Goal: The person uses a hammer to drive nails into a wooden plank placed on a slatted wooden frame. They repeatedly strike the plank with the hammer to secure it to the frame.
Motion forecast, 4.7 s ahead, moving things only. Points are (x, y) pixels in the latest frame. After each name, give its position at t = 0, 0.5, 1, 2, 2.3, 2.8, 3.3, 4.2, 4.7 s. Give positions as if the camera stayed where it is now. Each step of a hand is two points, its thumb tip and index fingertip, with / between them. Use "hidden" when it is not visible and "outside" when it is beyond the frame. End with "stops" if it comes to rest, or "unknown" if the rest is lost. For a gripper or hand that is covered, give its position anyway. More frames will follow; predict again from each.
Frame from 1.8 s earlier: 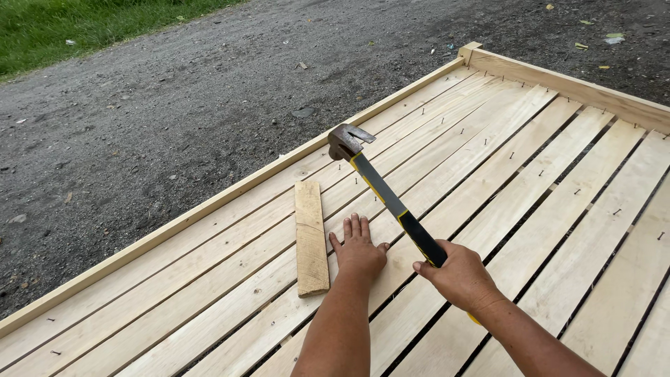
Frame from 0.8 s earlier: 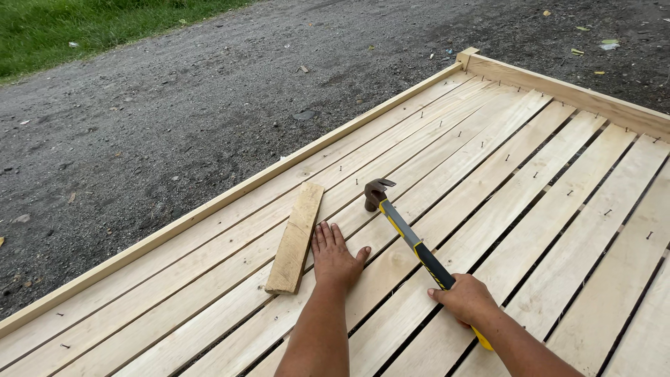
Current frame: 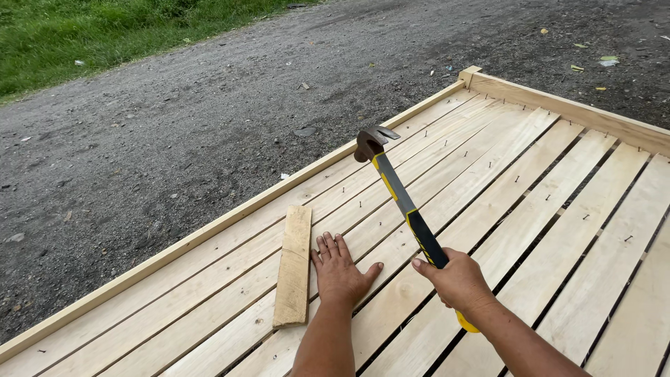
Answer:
claw hammer with yellow and black handle: (411, 216) (401, 245) (405, 246) (382, 230) (384, 198) (384, 234) (382, 224) (393, 230) (383, 186)
right hand: (411, 261)/(426, 273) (405, 291)/(422, 295) (414, 291)/(428, 292) (381, 265)/(395, 271) (382, 243)/(397, 252) (391, 286)/(397, 281) (393, 278)/(410, 263) (389, 274)/(403, 271) (402, 242)/(415, 235)

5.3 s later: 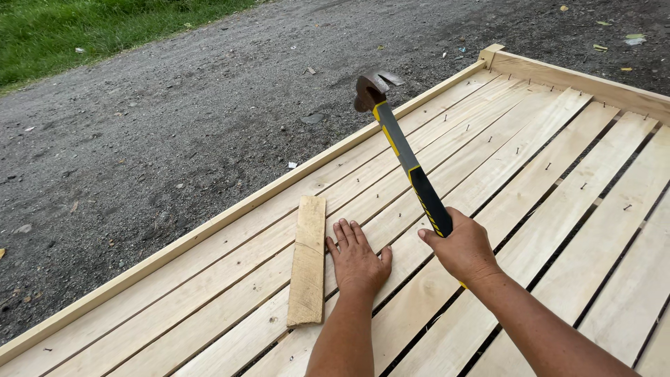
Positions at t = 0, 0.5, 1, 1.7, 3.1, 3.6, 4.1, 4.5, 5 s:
claw hammer with yellow and black handle: (416, 175) (414, 216) (399, 222) (405, 219) (400, 215) (403, 201) (404, 220) (434, 230) (426, 238)
right hand: (422, 232)/(437, 228) (427, 267)/(441, 264) (428, 263)/(438, 257) (414, 267)/(429, 263) (409, 255)/(421, 244) (413, 256)/(428, 252) (411, 271)/(423, 268) (441, 283)/(455, 280) (433, 288)/(447, 285)

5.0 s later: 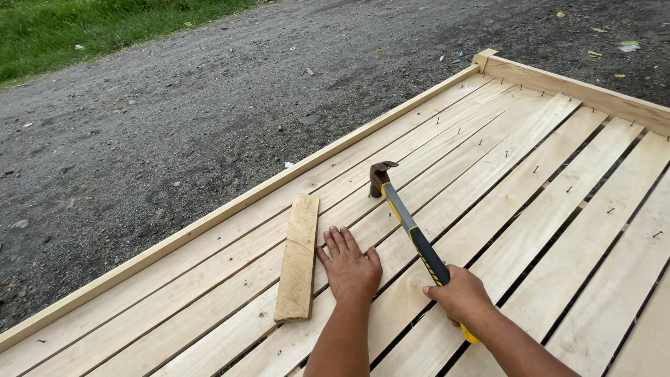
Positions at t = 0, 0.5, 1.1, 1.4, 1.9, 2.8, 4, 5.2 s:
claw hammer with yellow and black handle: (418, 239) (389, 221) (409, 245) (416, 185) (417, 238) (418, 195) (408, 223) (428, 259)
right hand: (424, 288)/(438, 285) (394, 271)/(408, 268) (416, 294)/(433, 295) (416, 252)/(429, 257) (422, 293)/(437, 290) (422, 262)/(435, 255) (426, 285)/(436, 273) (446, 319)/(460, 317)

